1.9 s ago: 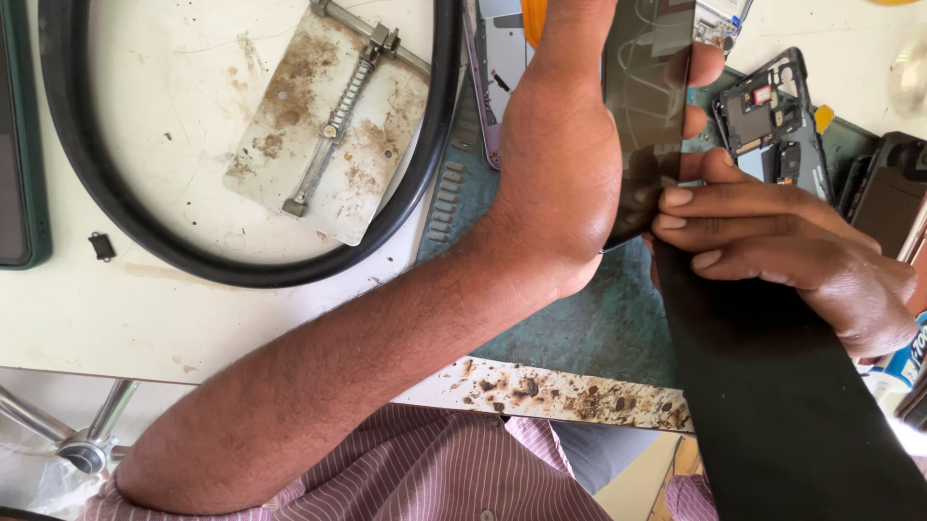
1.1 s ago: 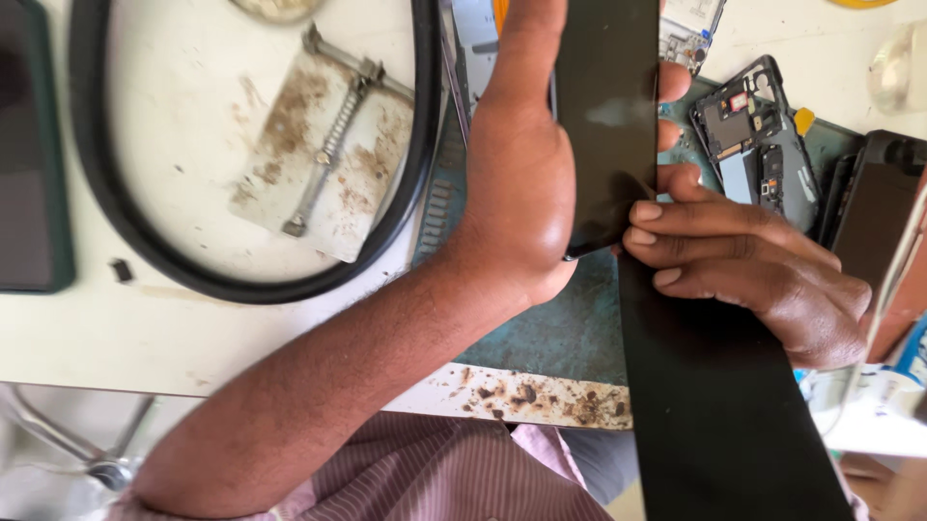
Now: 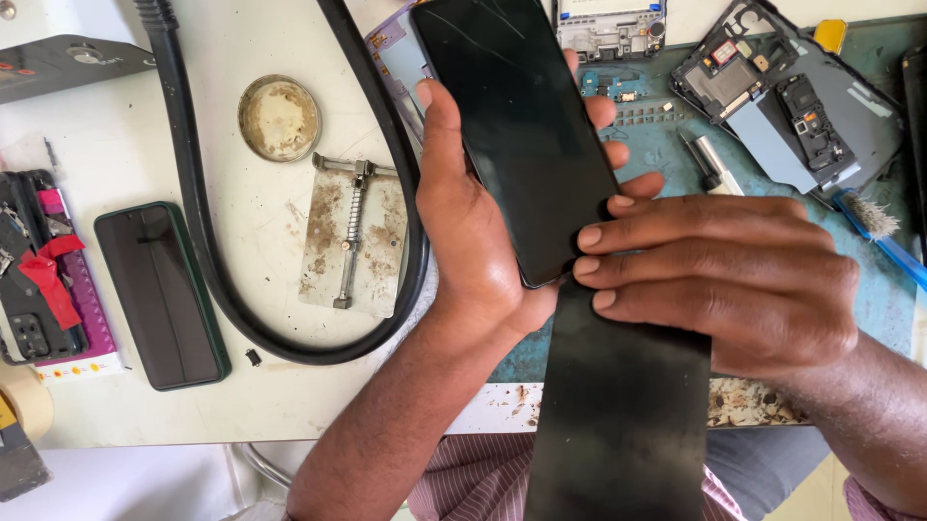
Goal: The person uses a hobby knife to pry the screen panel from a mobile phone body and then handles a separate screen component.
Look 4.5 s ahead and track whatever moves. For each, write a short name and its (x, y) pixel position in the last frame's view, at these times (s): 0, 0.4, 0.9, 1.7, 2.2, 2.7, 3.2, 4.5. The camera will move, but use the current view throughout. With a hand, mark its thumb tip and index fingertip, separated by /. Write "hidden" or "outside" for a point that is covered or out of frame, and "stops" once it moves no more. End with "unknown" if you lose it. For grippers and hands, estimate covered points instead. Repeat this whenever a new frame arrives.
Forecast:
smartphone with cracked black screen: (519, 130) (515, 119) (524, 117) (511, 116) (489, 125) (498, 130) (497, 122) (503, 133)
thin black plastic sheet: (620, 427) (596, 417) (568, 415) (551, 425) (543, 427) (534, 441) (642, 414) (679, 420)
left hand: (417, 94)/(563, 80) (399, 106)/(565, 77) (404, 111)/(570, 81) (404, 136)/(557, 94) (394, 153)/(537, 94) (362, 186)/(579, 109) (391, 121)/(537, 80) (399, 124)/(547, 105)
right hand: (606, 315)/(612, 294) (623, 341)/(602, 314) (607, 348)/(591, 330) (601, 344)/(579, 316) (595, 342)/(575, 321) (596, 366)/(584, 366) (623, 313)/(606, 277) (627, 338)/(600, 282)

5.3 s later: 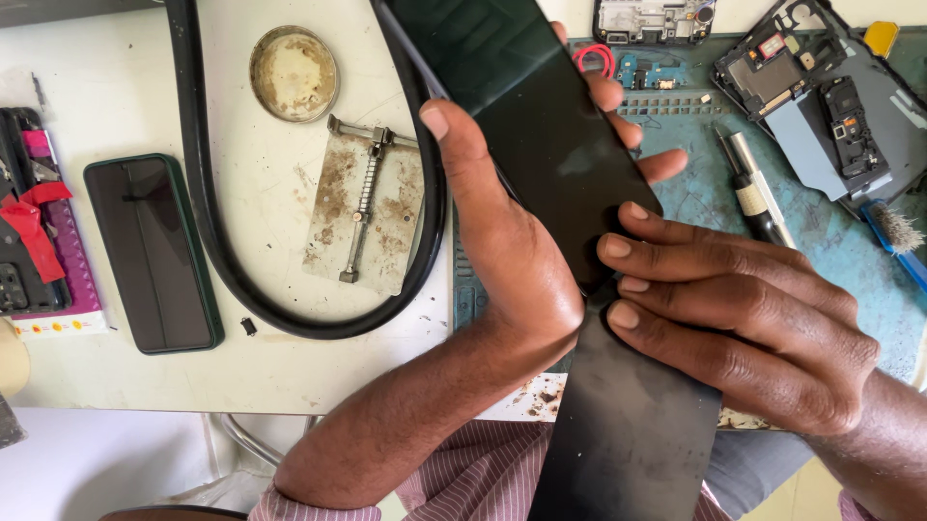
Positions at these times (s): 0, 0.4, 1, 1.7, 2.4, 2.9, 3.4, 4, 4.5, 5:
smartphone with cracked black screen: (524, 123) (515, 128) (561, 106) (545, 115) (516, 124) (524, 112) (522, 116) (520, 104) (552, 80) (563, 124)
thin black plastic sheet: (630, 441) (626, 447) (853, 424) (856, 444) (751, 422) (824, 414) (785, 395) (699, 374) (763, 410) (692, 446)
left hand: (426, 138)/(575, 100) (421, 144)/(567, 113) (672, 185)/(591, 32) (670, 219)/(587, 67) (671, 204)/(556, 41) (681, 195)/(551, 41) (667, 187)/(549, 67) (663, 164)/(546, 63) (697, 209)/outside (668, 308)/outside
right hand: (625, 360)/(613, 303) (615, 359)/(615, 300) (798, 251)/(757, 230) (810, 323)/(773, 274) (710, 304)/(741, 248) (758, 268)/(780, 233) (772, 307)/(763, 249) (709, 235)/(762, 201) (725, 265)/(784, 226) (696, 334)/(712, 348)

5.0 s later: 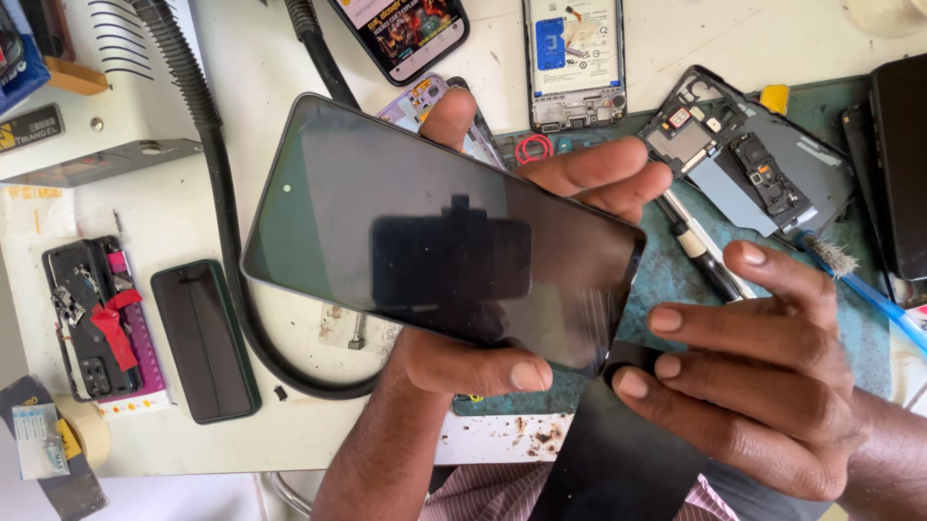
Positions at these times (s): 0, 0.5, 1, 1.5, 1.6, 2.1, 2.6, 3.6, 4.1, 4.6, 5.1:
smartphone with cracked black screen: (446, 232) (440, 226) (480, 176) (483, 170) (484, 170) (465, 179) (461, 190) (463, 223) (472, 215) (477, 211) (498, 198)
thin black plastic sheet: (616, 470) (671, 451) (745, 443) (760, 437) (761, 439) (786, 430) (825, 213) (824, 375) (766, 449) (764, 444) (772, 421)
left hand: (538, 356)/(462, 89) (551, 358)/(467, 68) (612, 295)/(495, 87) (602, 275)/(501, 90) (601, 277)/(502, 88) (550, 274)/(491, 105) (558, 297)/(480, 89) (556, 389)/(508, 78) (575, 375)/(509, 94) (589, 371)/(521, 96) (605, 348)/(529, 111)
right hand: (618, 371)/(626, 382) (656, 374)/(646, 323) (661, 331)/(646, 272) (631, 303)/(656, 258) (631, 293)/(655, 252) (641, 289)/(663, 276) (709, 204)/(735, 188) (792, 366)/(793, 337) (745, 411)/(747, 390) (750, 406)/(733, 368) (745, 386)/(723, 335)

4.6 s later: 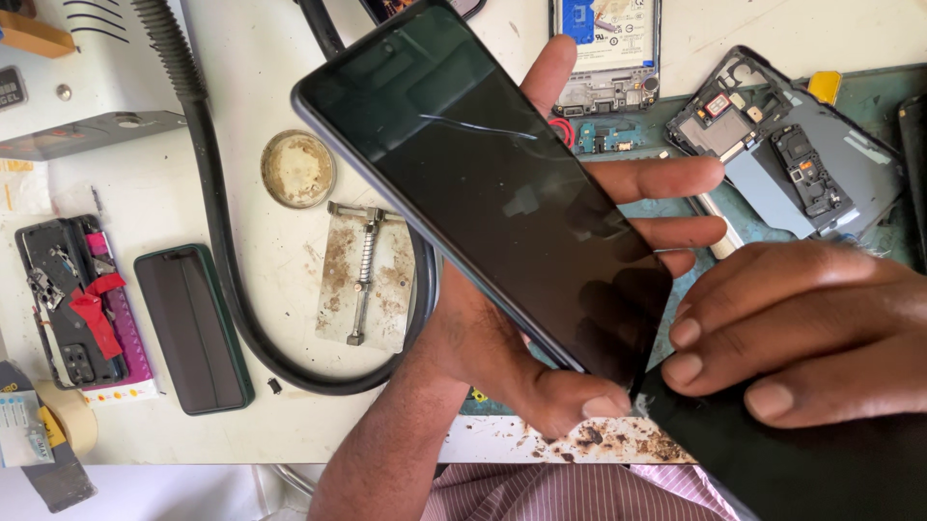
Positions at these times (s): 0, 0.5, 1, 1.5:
smartphone with cracked black screen: (490, 198) (513, 182) (499, 169) (324, 130)
thin black plastic sheet: (811, 470) (822, 445) (789, 454) (642, 286)
left hand: (618, 388)/(541, 63) (633, 358)/(549, 81) (609, 313)/(545, 60) (419, 248)/(359, 36)
right hand: (793, 425)/(779, 384) (789, 402)/(769, 346) (766, 348)/(734, 352) (714, 331)/(681, 261)

